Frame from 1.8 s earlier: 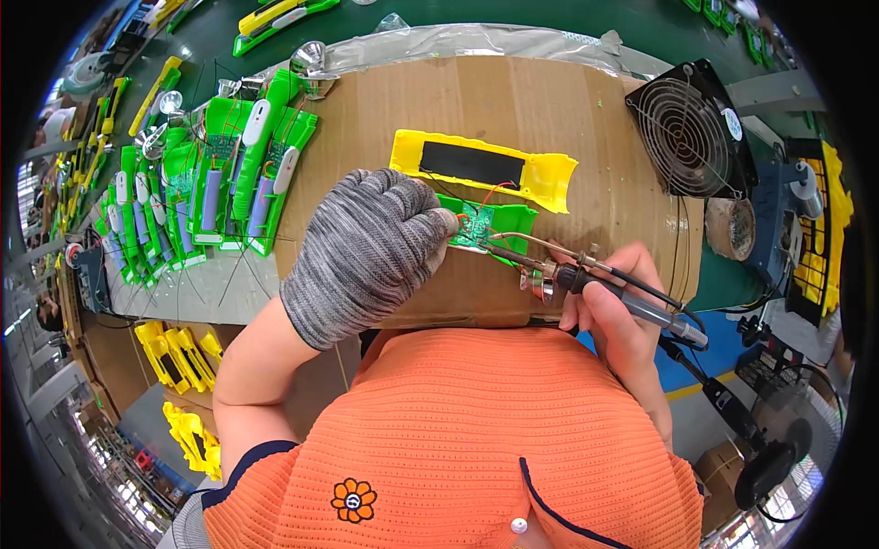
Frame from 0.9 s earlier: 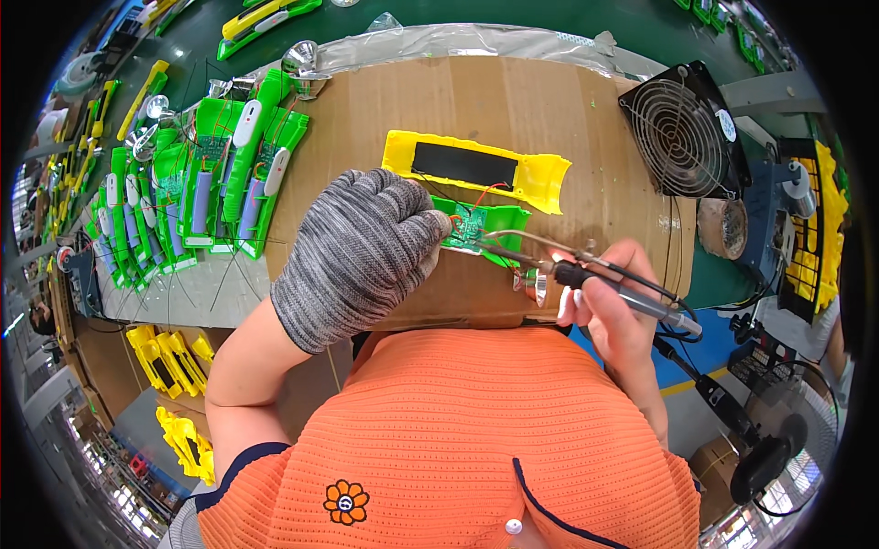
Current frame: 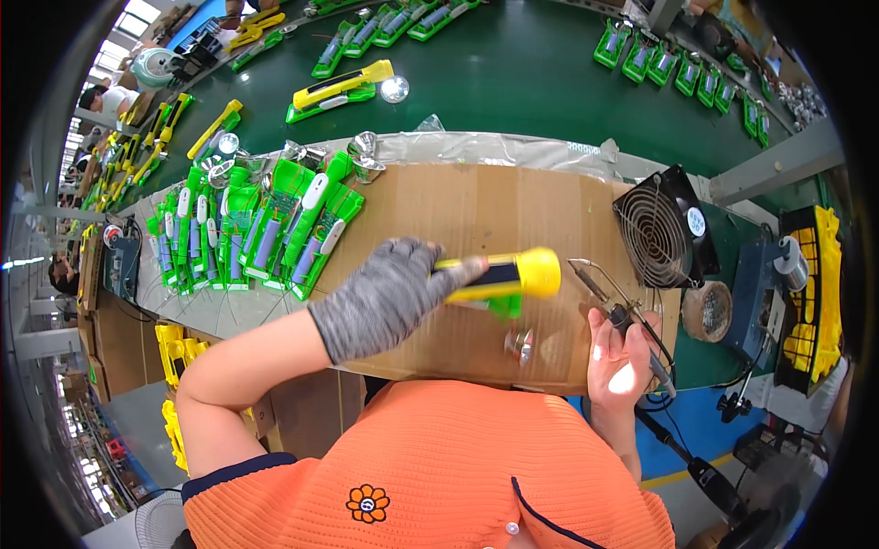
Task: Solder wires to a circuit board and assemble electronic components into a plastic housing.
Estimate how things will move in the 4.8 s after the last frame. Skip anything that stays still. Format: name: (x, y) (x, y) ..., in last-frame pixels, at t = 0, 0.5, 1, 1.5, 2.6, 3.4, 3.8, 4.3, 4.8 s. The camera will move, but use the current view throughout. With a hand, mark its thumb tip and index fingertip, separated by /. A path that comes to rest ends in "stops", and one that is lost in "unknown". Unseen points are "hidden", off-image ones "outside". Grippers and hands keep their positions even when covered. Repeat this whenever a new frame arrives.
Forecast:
soldering iron with solder feed tube: (622, 318) (619, 314) (629, 293) (629, 301) (617, 309) (632, 320) (653, 338) (651, 331) (657, 347)
yellow cover with solar panel: (492, 274) (425, 80) stops
green housing with circuit board and reflector: (483, 301) (423, 101) stops
yellow cover with solar panel: hidden hidden hidden hidden hidden (299, 301) (510, 226) (474, 282) (465, 280)
left hand: (430, 298)/(476, 258) (413, 96)/(424, 41) (239, 386)/(206, 372) (226, 367)/(182, 351) (205, 367)/(173, 371) (293, 290)/(254, 240) (479, 247)/(496, 179) (472, 317)/(470, 239) (313, 68)/(301, 64)
right hand: (634, 323)/(634, 328) (631, 321)/(631, 324) (643, 297)/(636, 331) (650, 306)/(633, 324) (632, 317)/(633, 317) (645, 327)/(644, 333) (663, 348)/(664, 349) (660, 339)/(661, 349) (666, 353)/(665, 360)

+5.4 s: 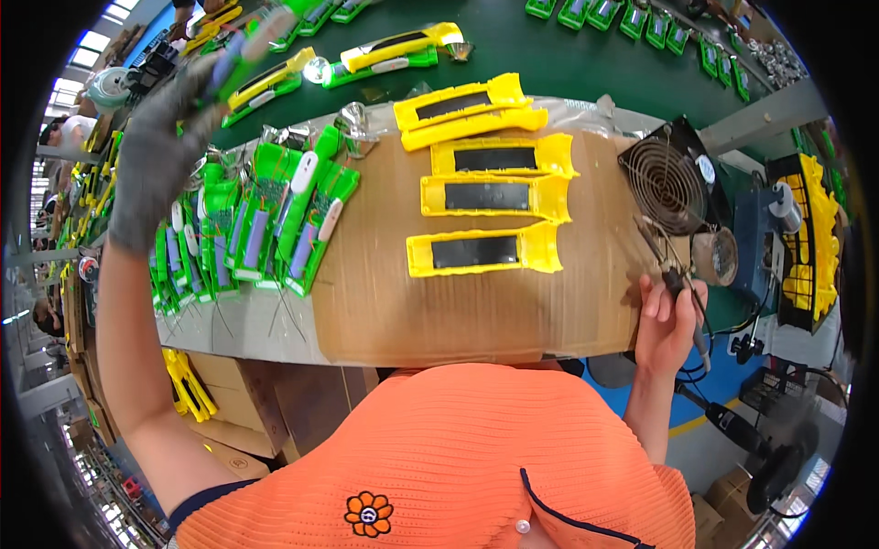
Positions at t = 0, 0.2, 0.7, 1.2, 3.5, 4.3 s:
soldering iron with solder feed tube: (674, 281) (666, 279) (635, 331) (575, 329) (616, 311) (631, 290)
green housing with circuit board and reflector: (236, 58) (442, 322) (460, 299) (471, 302) stops
left hand: (220, 108)/(224, 55) (366, 345)/(394, 297) (422, 299)/(430, 268) (459, 313)/(465, 302) (453, 306)/(462, 293) (524, 318)/(543, 302)
right hand: (686, 289)/(682, 298) (679, 287)/(680, 291) (649, 343)/(651, 327) (591, 331)/(599, 319) (631, 314)/(634, 310) (650, 292)/(648, 297)

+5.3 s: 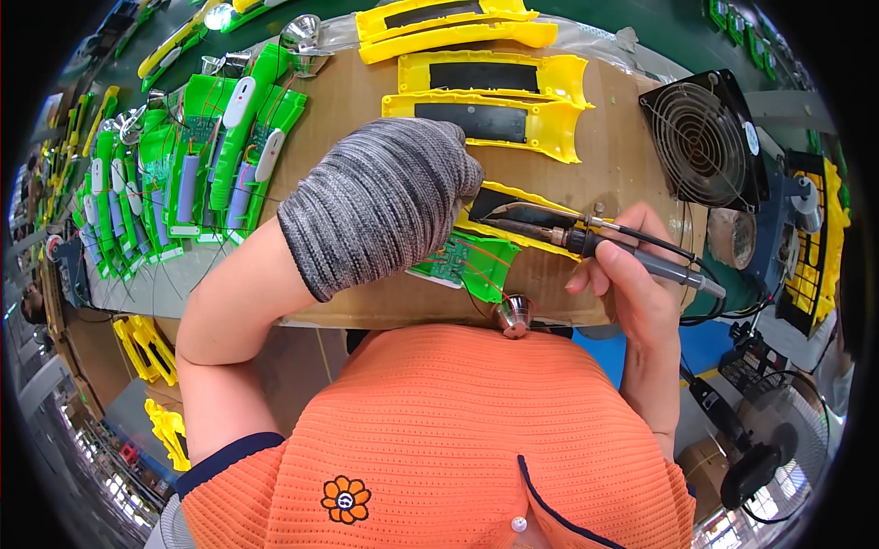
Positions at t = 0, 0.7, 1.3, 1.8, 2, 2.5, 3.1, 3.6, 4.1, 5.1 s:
soldering iron with solder feed tube: (588, 244) (578, 241) (591, 238) (637, 247) (645, 259) (632, 261) (628, 266) (618, 258) (635, 254) (647, 237)
yellow cover with solar panel: (519, 215) (525, 218) (525, 217) (529, 220) (528, 218) (535, 222) (531, 216) (539, 219) (485, 192) (485, 192)
green housing with circuit board and reflector: (439, 258) (439, 258) (439, 258) (439, 258) (439, 258) (439, 258) (439, 258) (439, 258) (439, 258) (434, 232)
left hand: (447, 198)/(454, 187) (445, 202)/(449, 194) (447, 206)/(447, 196) (446, 202)/(450, 191) (444, 197)/(447, 183) (480, 255)/(487, 236) (507, 223)/(499, 211) (507, 221)/(501, 206) (519, 224)/(509, 211) (523, 326)/(561, 297)
right hand: (605, 246)/(614, 241) (593, 245)/(605, 239) (603, 235)/(610, 235) (651, 250)/(650, 246) (663, 264)/(663, 264) (650, 271)/(644, 272) (644, 271)/(650, 265) (629, 263)/(638, 261) (659, 263)/(655, 261) (667, 250)/(661, 253)

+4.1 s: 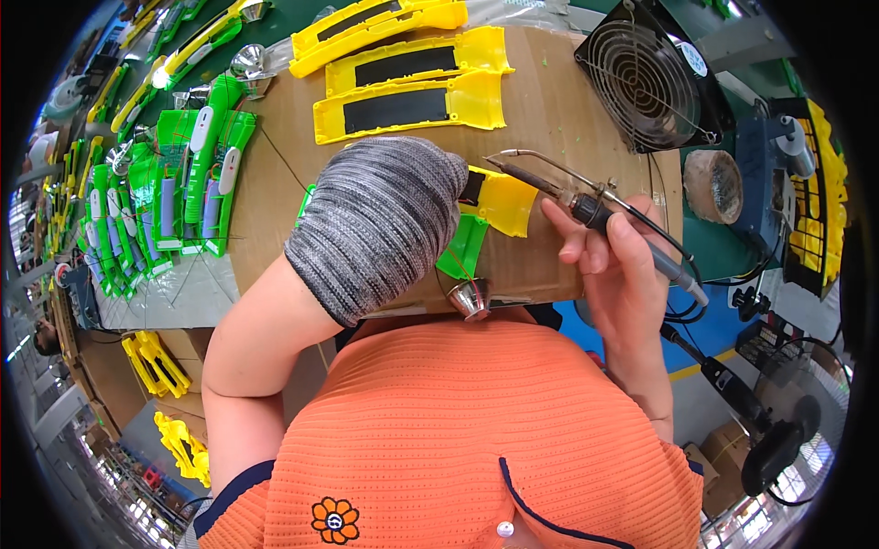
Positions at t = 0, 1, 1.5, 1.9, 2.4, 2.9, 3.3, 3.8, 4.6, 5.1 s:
soldering iron with solder feed tube: (592, 214) (606, 196) (622, 227) (562, 282) (534, 283) (527, 284) (595, 272) (643, 209) (640, 219) (643, 219)
yellow cover with solar panel: (474, 191) (474, 191) (474, 191) (474, 191) (474, 191) (474, 191) (474, 191) (431, 176) outside outside
yellow cover with solar panel: (407, 108) (407, 108) (407, 108) (407, 108) (407, 108) (407, 108) (407, 108) (407, 108) (407, 108) (430, 98)
green housing with circuit board and reflector: (460, 246) (385, 217) (392, 227) (417, 234) (425, 233) (422, 232) (424, 235) (409, 233) outside outside
left hand: (461, 197)/(452, 186) (478, 301)/(514, 267) (284, 196)/(276, 174) (385, 247)/(390, 234) (388, 248)/(397, 235) (389, 250)/(396, 234) (389, 250)/(397, 233) (383, 175)/(409, 140) (296, 2)/outside (377, 95)/(386, 53)
right hand: (621, 219)/(618, 220) (631, 206)/(626, 212) (645, 234)/(642, 238) (585, 289)/(592, 274) (549, 289)/(568, 278) (542, 294)/(561, 284) (603, 279)/(617, 272) (658, 221)/(659, 225) (652, 233)/(658, 236) (655, 233)/(657, 231)

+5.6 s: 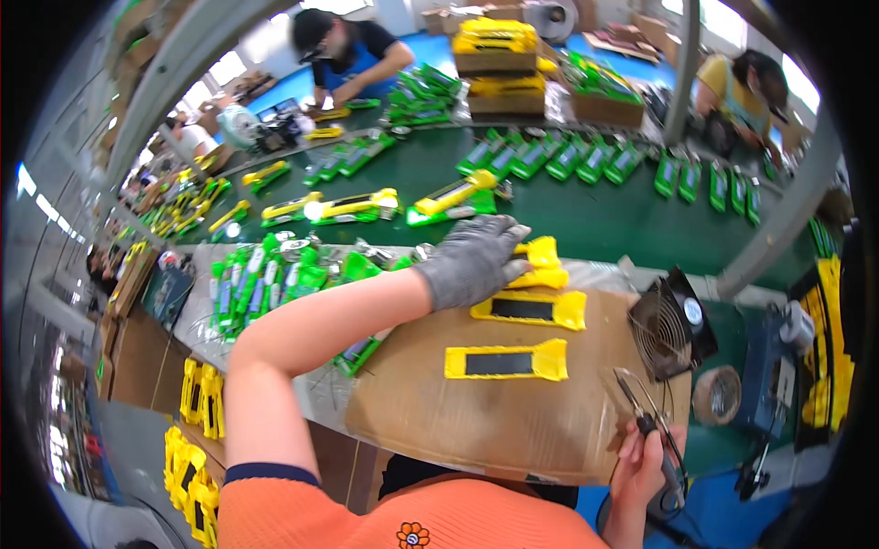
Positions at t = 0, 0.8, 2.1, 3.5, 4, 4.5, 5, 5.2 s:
soldering iron with solder feed tube: (647, 425) (650, 424) (627, 395) (556, 444) (624, 435) (630, 419) (603, 405) (585, 388)
yellow cover with solar panel: (519, 255) (515, 290) stops
green housing with circuit board and reflector: (481, 151) hidden (481, 409) (498, 424) (499, 423) (500, 426) (474, 453) (474, 453)
left hand: (525, 270)/(525, 239) (466, 144)/(452, 144) (439, 400)/(458, 379) (470, 418)/(478, 407) (468, 419)/(477, 410) (481, 419)/(491, 408) (466, 363)/(472, 357) (462, 367)/(467, 360)
right hand: (653, 433)/(660, 434) (656, 431)/(655, 429) (639, 407)/(635, 410) (566, 445)/(579, 441) (638, 435)/(636, 438) (645, 423)/(642, 433) (615, 410)/(621, 406) (598, 393)/(605, 389)

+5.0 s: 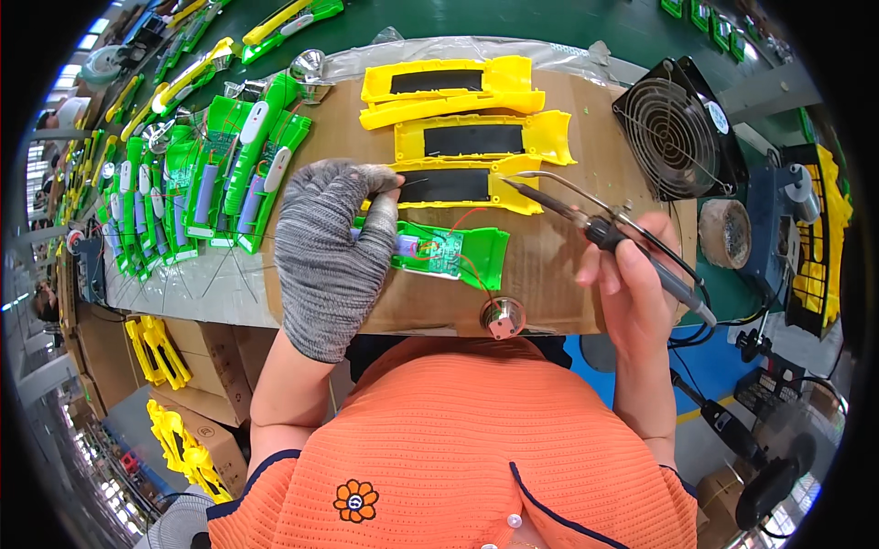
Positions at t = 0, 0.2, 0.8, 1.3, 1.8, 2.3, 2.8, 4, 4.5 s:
soldering iron with solder feed tube: (604, 235) (575, 210) (603, 276) (583, 276) (583, 274) (626, 273) (655, 267) stops
yellow cover with solar panel: (453, 185) (457, 189) (532, 261) (529, 260) (528, 259) (535, 262) (541, 260) (554, 260) (554, 261)
left hand: (390, 195)/(396, 183) (387, 202)/(390, 189) (459, 233)/(471, 225) (456, 232)/(471, 225) (457, 231)/(469, 222) (460, 233)/(469, 225) (522, 252)/(539, 238) (546, 276)/(559, 270) (534, 288)/(556, 270)
right hand: (625, 243)/(629, 237) (596, 218)/(603, 212) (620, 277)/(631, 267) (600, 276)/(612, 270) (598, 274)/(611, 268) (641, 276)/(645, 265) (674, 280)/(668, 284) stops

